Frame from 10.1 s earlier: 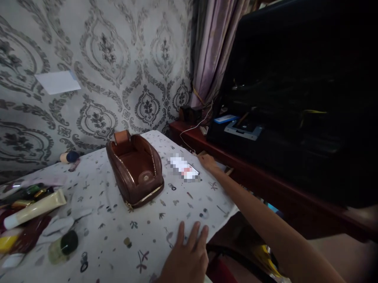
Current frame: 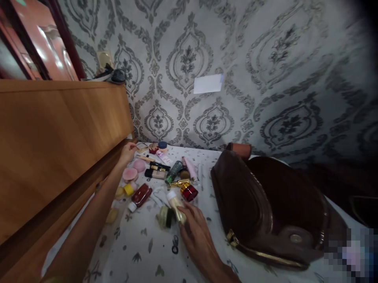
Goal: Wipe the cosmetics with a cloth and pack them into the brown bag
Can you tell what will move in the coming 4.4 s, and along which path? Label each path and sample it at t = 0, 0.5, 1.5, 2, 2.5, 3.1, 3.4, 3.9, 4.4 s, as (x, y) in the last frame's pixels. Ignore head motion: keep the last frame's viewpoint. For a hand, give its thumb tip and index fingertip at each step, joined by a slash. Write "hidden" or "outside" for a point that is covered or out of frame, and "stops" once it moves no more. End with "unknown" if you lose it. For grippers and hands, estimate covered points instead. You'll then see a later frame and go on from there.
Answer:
square gold compact case: (141, 145) (147, 149) (161, 156) (198, 205) (197, 211) (202, 209) (194, 208) (193, 221) (192, 237)
white wiping cloth: (159, 197) (159, 197) (159, 197) (167, 195) (148, 164) (159, 211) (156, 204) (198, 216) (177, 206)
right hand: (184, 222)/(177, 207) (187, 224)/(182, 202) (195, 211)/(188, 202) (207, 209)/(195, 202) (218, 210)/(198, 205) (223, 212)/(205, 202) (216, 210)/(197, 203) (205, 219)/(189, 214) (201, 257)/(188, 237)

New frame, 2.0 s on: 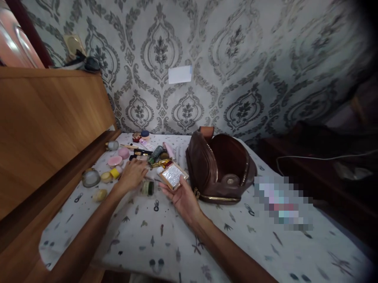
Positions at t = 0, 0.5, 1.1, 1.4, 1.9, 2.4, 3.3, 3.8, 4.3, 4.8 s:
square gold compact case: (174, 175) (173, 181) (178, 178) (171, 178) (170, 186) (168, 195) (176, 186) (180, 181) (178, 181) (178, 190)
white wiping cloth: (151, 175) (132, 150) (145, 187) (141, 181) (175, 184) (159, 180) (171, 182) (167, 180) (164, 180) (170, 183)
left hand: (150, 170)/(151, 170) (130, 155)/(129, 159) (139, 184)/(138, 186) (135, 179)/(130, 186) (176, 182)/(178, 175) (160, 174)/(160, 169) (168, 183)/(169, 170) (165, 178)/(168, 177) (162, 176)/(163, 179) (165, 183)/(165, 169)
right hand: (178, 174)/(170, 172) (187, 175)/(172, 174) (190, 175)/(178, 172) (185, 174)/(171, 172) (177, 181)/(166, 181) (170, 199)/(164, 195) (184, 176)/(171, 173) (191, 173)/(176, 170) (187, 174)/(175, 170) (180, 177)/(176, 172)

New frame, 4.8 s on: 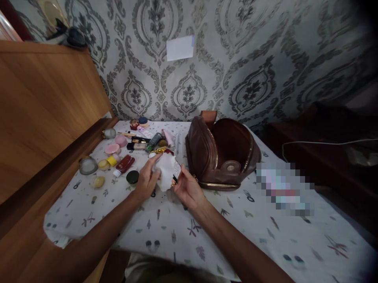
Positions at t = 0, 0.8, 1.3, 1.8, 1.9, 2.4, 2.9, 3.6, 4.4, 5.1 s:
square gold compact case: (175, 176) (164, 173) (172, 178) (163, 172) (163, 172) (164, 174) (165, 175) (172, 165) stops
white wiping cloth: (167, 170) (153, 168) (167, 168) (151, 167) (154, 166) (167, 169) (156, 168) (162, 165) (159, 170) (160, 161)
left hand: (161, 169)/(161, 155) (150, 158)/(155, 156) (169, 179)/(166, 155) (150, 163)/(155, 161) (152, 163)/(158, 158) (165, 176)/(167, 157) (149, 169)/(157, 162) (170, 185)/(157, 150) (154, 169)/(158, 159) (161, 171)/(155, 150)
right hand: (176, 164)/(173, 159) (167, 173)/(169, 166) (170, 171)/(175, 162) (167, 174)/(169, 168) (167, 173)/(168, 164) (170, 172)/(174, 162) (171, 170)/(173, 170) (171, 171)/(174, 168) (170, 171)/(174, 165) (175, 168)/(177, 165)

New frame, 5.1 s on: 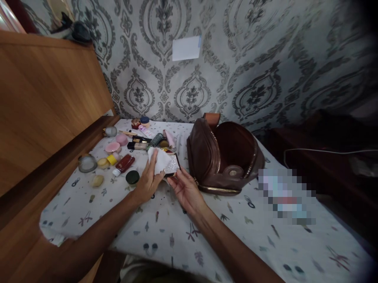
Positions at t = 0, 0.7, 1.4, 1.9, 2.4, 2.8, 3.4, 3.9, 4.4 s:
white wiping cloth: (161, 162) (162, 164) (169, 169) (163, 172) (161, 164) (162, 166) (167, 179) (160, 173) (169, 171)
left hand: (162, 172)/(156, 150) (158, 172)/(163, 154) (170, 179)/(174, 162) (166, 179)/(171, 171) (167, 180)/(154, 150) (163, 175)/(162, 155) (166, 191)/(176, 168) (157, 181)/(165, 163) (166, 179)/(171, 160)
right hand: (176, 170)/(178, 167) (179, 166)/(182, 157) (178, 170)/(181, 167) (180, 164)/(175, 164) (177, 169)/(174, 168) (175, 171)/(177, 165) (176, 174)/(165, 165) (162, 193)/(159, 169) (180, 172)/(164, 172)

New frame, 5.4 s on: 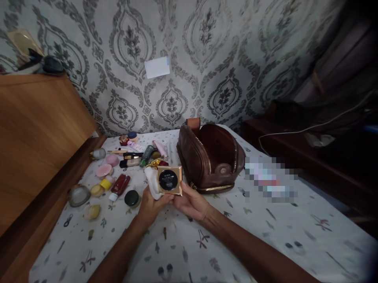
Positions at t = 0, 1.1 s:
square gold compact case: (169, 180) (169, 172)
white wiping cloth: (152, 182) (169, 198)
left hand: (172, 192)/(168, 182) (170, 183)/(168, 183)
right hand: (180, 181)/(170, 178) (173, 184)/(180, 163)

